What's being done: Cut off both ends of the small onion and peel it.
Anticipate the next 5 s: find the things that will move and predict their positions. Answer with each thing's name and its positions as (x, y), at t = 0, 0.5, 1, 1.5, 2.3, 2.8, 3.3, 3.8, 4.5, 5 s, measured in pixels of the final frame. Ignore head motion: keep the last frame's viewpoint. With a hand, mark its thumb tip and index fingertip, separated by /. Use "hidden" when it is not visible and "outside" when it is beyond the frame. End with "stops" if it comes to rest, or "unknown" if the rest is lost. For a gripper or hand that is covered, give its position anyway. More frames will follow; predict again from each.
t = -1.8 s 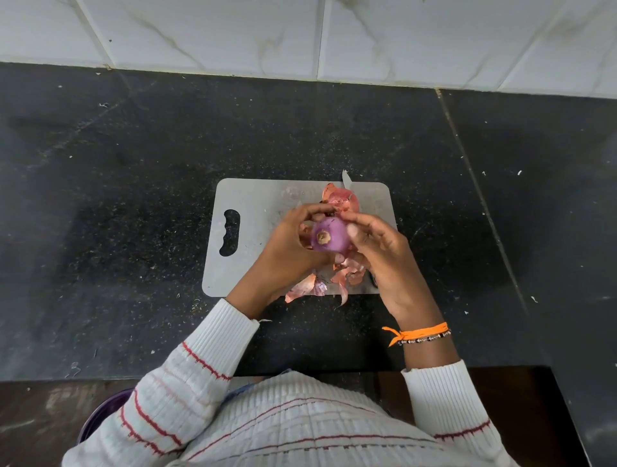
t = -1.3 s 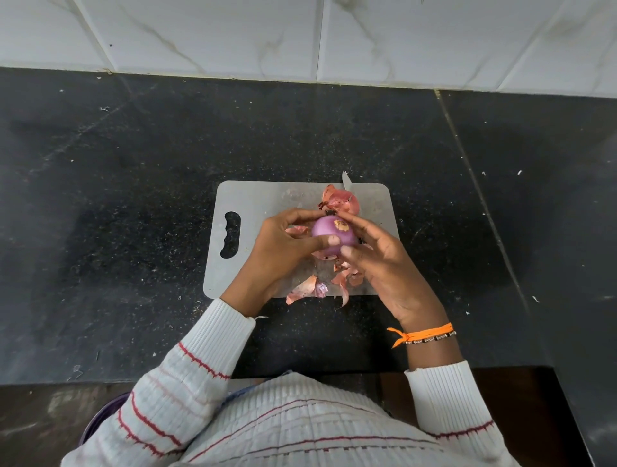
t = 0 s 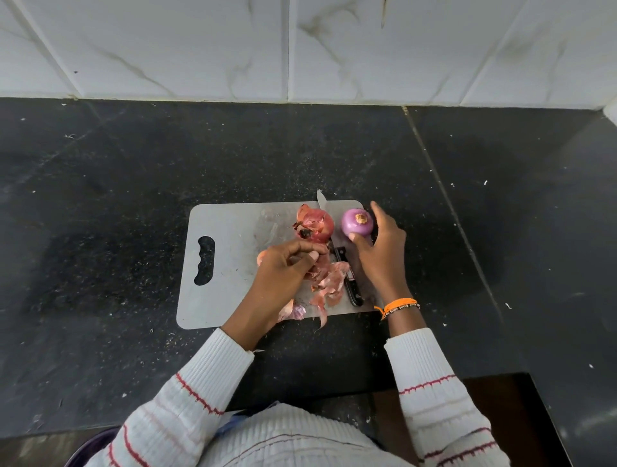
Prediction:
small pink onion: hidden (273, 260) (246, 242) (250, 240) (253, 234) (265, 232) (285, 240) (278, 236) (309, 256) (312, 254)
black-handled knife: (339, 251) (339, 251) (339, 251) (339, 251) (339, 251) (339, 251) (339, 251) (339, 251) (342, 248) (339, 269)
bunch of loose onion peels: (324, 283) (299, 277) (260, 273) (266, 274) (221, 275) stops
large reddish onion skin shell: (314, 223) (314, 223) (314, 223) (300, 225) (251, 250) stops
left hand: (314, 251)/(330, 248) (273, 266)/(284, 247) (247, 246)/(240, 213) (255, 242)/(243, 208) (262, 235)/(254, 218) (268, 233)/(266, 216) (288, 250)/(288, 227) (278, 242)/(286, 212) (314, 258)/(312, 246) (311, 254)/(310, 243)
right hand: (352, 237)/(370, 205) (289, 314)/(303, 250) (261, 280)/(255, 247) (289, 268)/(301, 206) (331, 245)/(322, 235) (298, 270)/(288, 260) (299, 238)/(299, 228) (309, 252)/(302, 249) (346, 264)/(341, 256) (340, 280)/(337, 280)

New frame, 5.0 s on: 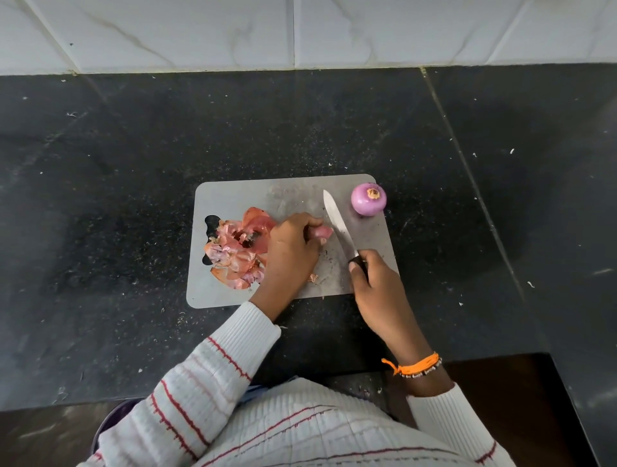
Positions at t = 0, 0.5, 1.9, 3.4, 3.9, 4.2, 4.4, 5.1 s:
black-handled knife: (349, 247) (344, 252) (348, 208) (358, 211) (353, 209) (350, 238) (350, 250) (339, 248)
left hand: (320, 232)/(319, 220) (316, 235)/(318, 227) (319, 234)/(330, 220) (321, 246)/(324, 226) (320, 245)/(326, 226) (324, 241)/(325, 225) stops
right hand: (351, 259)/(347, 259) (346, 268)/(349, 262) (335, 230)/(334, 228) (336, 225)/(340, 216) (341, 232)/(345, 218) (353, 255)/(352, 260) (352, 272)/(353, 264) (350, 276)/(349, 257)

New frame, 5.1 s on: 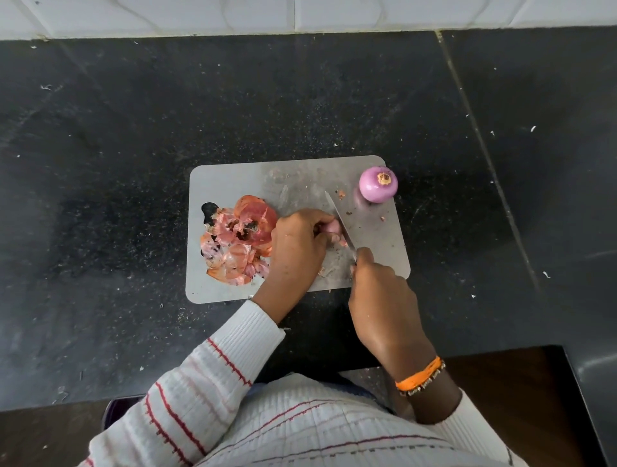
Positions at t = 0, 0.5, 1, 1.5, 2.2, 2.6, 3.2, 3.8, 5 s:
small pink onion: (330, 227) (328, 218) (324, 223) (317, 215) (317, 217) (317, 217) (318, 218) (322, 215) (322, 224)
black-handled knife: (348, 241) (347, 240) (347, 226) (347, 220) (349, 239) (336, 221) (333, 250) stops
left hand: (332, 231)/(336, 216) (326, 221)/(326, 199) (316, 223)/(327, 216) (313, 212)/(322, 213) (317, 217)/(318, 204) (312, 215)/(322, 211) (317, 217)/(325, 206) (310, 203)/(327, 217) (309, 213)/(318, 206)
right hand: (360, 269)/(357, 249) (356, 269)/(356, 244) (351, 245)/(351, 225) (352, 238)/(341, 213) (362, 252)/(342, 219) (343, 232)/(342, 222) (313, 237)/(324, 203) (318, 227)/(329, 203) (318, 235)/(326, 208)

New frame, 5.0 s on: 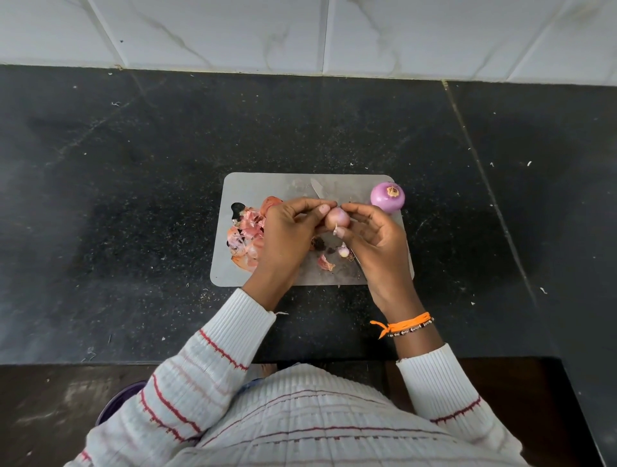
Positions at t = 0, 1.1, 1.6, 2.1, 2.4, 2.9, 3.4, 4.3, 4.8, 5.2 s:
small pink onion: (337, 219) (346, 212) (347, 210) (346, 213) (343, 214) (348, 214) (341, 218) (336, 219) stops
left hand: (327, 210)/(334, 203) (340, 212)/(336, 207) (335, 207)/(335, 204) (339, 214)/(336, 202) (334, 209)/(334, 202) (347, 234)/(346, 199) (346, 230)/(341, 205) (342, 227)/(331, 212) (346, 231)/(333, 216) (339, 229)/(328, 215)
right hand: (333, 227)/(342, 205) (343, 221)/(347, 204) (343, 219)/(347, 204) (341, 223)/(347, 205) (340, 224)/(346, 204) (349, 219)/(350, 208) (354, 216)/(349, 212) (349, 217)/(346, 215) (348, 220)/(348, 216) (346, 217)/(344, 213)

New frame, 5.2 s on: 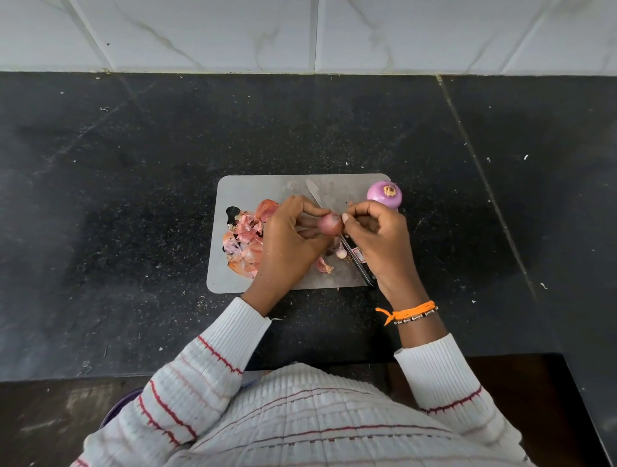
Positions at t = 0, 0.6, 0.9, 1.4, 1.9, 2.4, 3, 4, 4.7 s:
left hand: (336, 231)/(325, 217) (336, 235)/(322, 218) (337, 235)/(321, 213) (336, 231)/(331, 207) (339, 237)/(331, 209) (333, 229)/(330, 194) (331, 233)/(327, 198) (331, 235)/(325, 209) (336, 240)/(322, 216)
right hand: (343, 219)/(341, 215) (342, 220)/(341, 210) (343, 219)/(341, 208) (345, 217)/(342, 210) (345, 213)/(343, 213) (343, 208)/(341, 202) (342, 215)/(340, 208) (346, 214)/(343, 208) (336, 226)/(333, 212)

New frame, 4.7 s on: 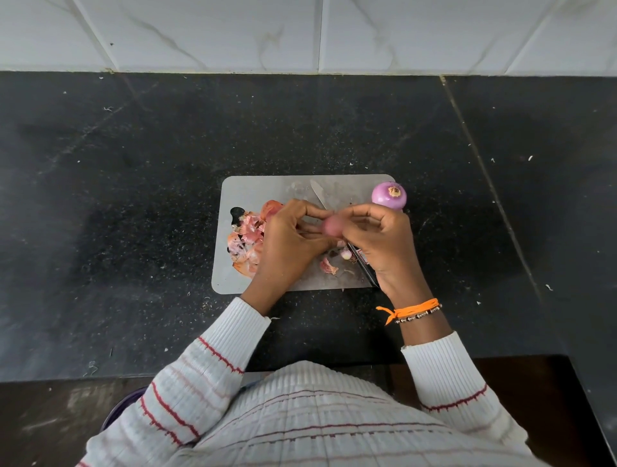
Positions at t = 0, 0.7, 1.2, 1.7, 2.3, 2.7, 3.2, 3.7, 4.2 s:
left hand: (341, 242)/(327, 218) (341, 236)/(326, 215) (329, 230)/(329, 202) (330, 234)/(331, 203) (334, 236)/(332, 205) (329, 232)/(330, 205) (326, 231)/(330, 204) (329, 232)/(332, 207) (332, 236)/(334, 209)
right hand: (341, 227)/(339, 213) (344, 221)/(342, 216) (358, 224)/(353, 217) (336, 218)/(341, 210) (341, 221)/(343, 218) (364, 220)/(350, 214) (340, 222)/(341, 218) stops

